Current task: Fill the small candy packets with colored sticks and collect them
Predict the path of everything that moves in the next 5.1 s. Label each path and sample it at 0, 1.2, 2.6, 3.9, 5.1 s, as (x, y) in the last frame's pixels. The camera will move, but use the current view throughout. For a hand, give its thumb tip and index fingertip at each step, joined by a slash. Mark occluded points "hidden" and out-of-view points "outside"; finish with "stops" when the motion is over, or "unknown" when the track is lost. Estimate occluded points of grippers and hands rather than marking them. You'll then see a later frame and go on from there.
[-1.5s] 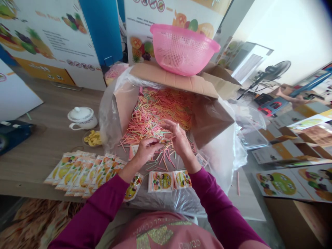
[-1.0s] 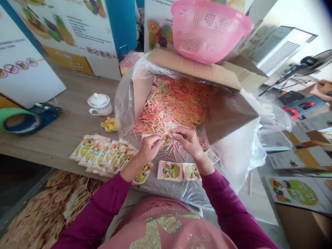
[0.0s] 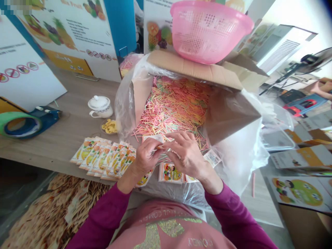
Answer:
small fruit-print candy packet: (162, 147) (156, 154) (162, 157) (142, 168) (142, 173)
left hand: (163, 148)/(163, 148) (159, 159)/(161, 159) (161, 161)/(164, 159) (141, 165)/(143, 158) (155, 144)/(155, 147)
right hand: (167, 149)/(162, 148) (158, 155)/(156, 158) (162, 167)/(159, 170) (186, 142)/(184, 143) (190, 123)/(190, 122)

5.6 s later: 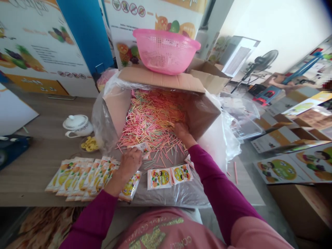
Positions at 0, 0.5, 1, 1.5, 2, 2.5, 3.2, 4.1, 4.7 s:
small fruit-print candy packet: (140, 149) (141, 148) (140, 149) (140, 148) (150, 145) (152, 146) (149, 146) (136, 176) (134, 183)
bunch of colored candy sticks: hidden (174, 122) (175, 124) (172, 127) (168, 133) (166, 131) (155, 138) hidden hidden
left hand: (140, 154)/(140, 157) (138, 155)/(140, 157) (139, 156)/(140, 159) (137, 153)/(138, 157) (151, 146)/(148, 149) (154, 148)/(149, 151) (154, 151)/(151, 152) (131, 180)/(132, 181) (134, 171)/(134, 165)
right hand: (176, 128)/(172, 125) (170, 123)/(169, 124) (173, 121)/(172, 124) unknown

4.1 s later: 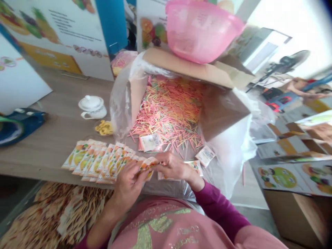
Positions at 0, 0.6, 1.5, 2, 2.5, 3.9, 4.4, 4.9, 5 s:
small fruit-print candy packet: (149, 164) (147, 170) stops
small fruit-print candy packet: (151, 142) (151, 142) (155, 138) (156, 138) (156, 139) (161, 135) (157, 140) (162, 138) (165, 138)
bunch of colored candy sticks: hidden hidden hidden hidden (187, 125) (201, 124) (194, 126) (187, 130) (184, 131)
left hand: (147, 167)/(148, 168) (149, 159)/(148, 152) (152, 145)/(153, 146) (154, 143)/(153, 144) (150, 142)/(152, 144) (157, 138)/(155, 139) (158, 145)/(155, 146) (166, 143)/(162, 142) (167, 143)/(163, 142)
right hand: (153, 165)/(151, 169) (190, 132)/(190, 131) (188, 122)/(186, 126) (181, 127)/(183, 132) (185, 127)/(181, 123) (194, 118)/(186, 121) (189, 124)/(183, 118) unknown

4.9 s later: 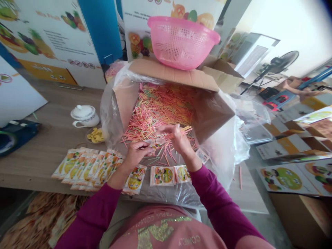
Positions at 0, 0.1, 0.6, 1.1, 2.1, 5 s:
small fruit-print candy packet: (151, 144) (154, 144) (155, 139) (162, 131) (135, 175) (139, 181)
bunch of colored candy sticks: (173, 135) (169, 136) (162, 135) hidden hidden hidden
left hand: (155, 149)/(152, 149) (156, 148)/(152, 148) (163, 146)/(158, 147) (169, 131)/(165, 134) (137, 173)/(137, 168) (140, 149)/(141, 153)

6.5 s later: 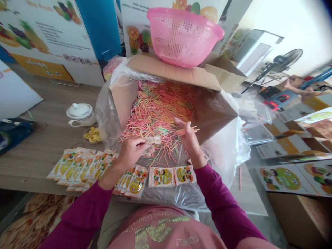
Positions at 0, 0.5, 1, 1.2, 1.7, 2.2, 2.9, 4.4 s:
small fruit-print candy packet: (151, 140) (164, 143) (165, 147) (158, 151) (146, 173) (148, 184) (143, 179) (138, 189)
bunch of colored candy sticks: (189, 131) (178, 136) (168, 142) hidden hidden hidden hidden hidden
left hand: (148, 144)/(147, 146) (166, 148)/(162, 149) (173, 155)/(170, 147) (160, 153)/(158, 151) (144, 178)/(142, 181) (147, 185)/(150, 181) (138, 184)/(144, 179) (141, 191)/(145, 189)
right hand: (187, 121)/(172, 122) (173, 130)/(160, 137) (176, 122)/(163, 126) (172, 128)/(162, 129) (150, 175)/(148, 179) (151, 178)/(145, 182) (151, 187)/(142, 191) (176, 141)/(174, 142)

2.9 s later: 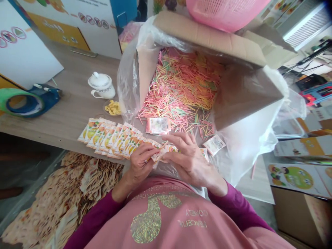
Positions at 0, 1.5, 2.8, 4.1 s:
small fruit-print candy packet: (163, 151) (157, 159) hidden hidden
batch of filled candy packets: (118, 139) (118, 139) (113, 149) (96, 157)
left hand: (157, 156)/(163, 152) (160, 161)/(164, 160) (107, 134)/(105, 132) (111, 159)/(100, 143)
right hand: (172, 159)/(163, 161) (194, 122)/(191, 124) (146, 157)/(144, 152) (129, 159)/(132, 149)

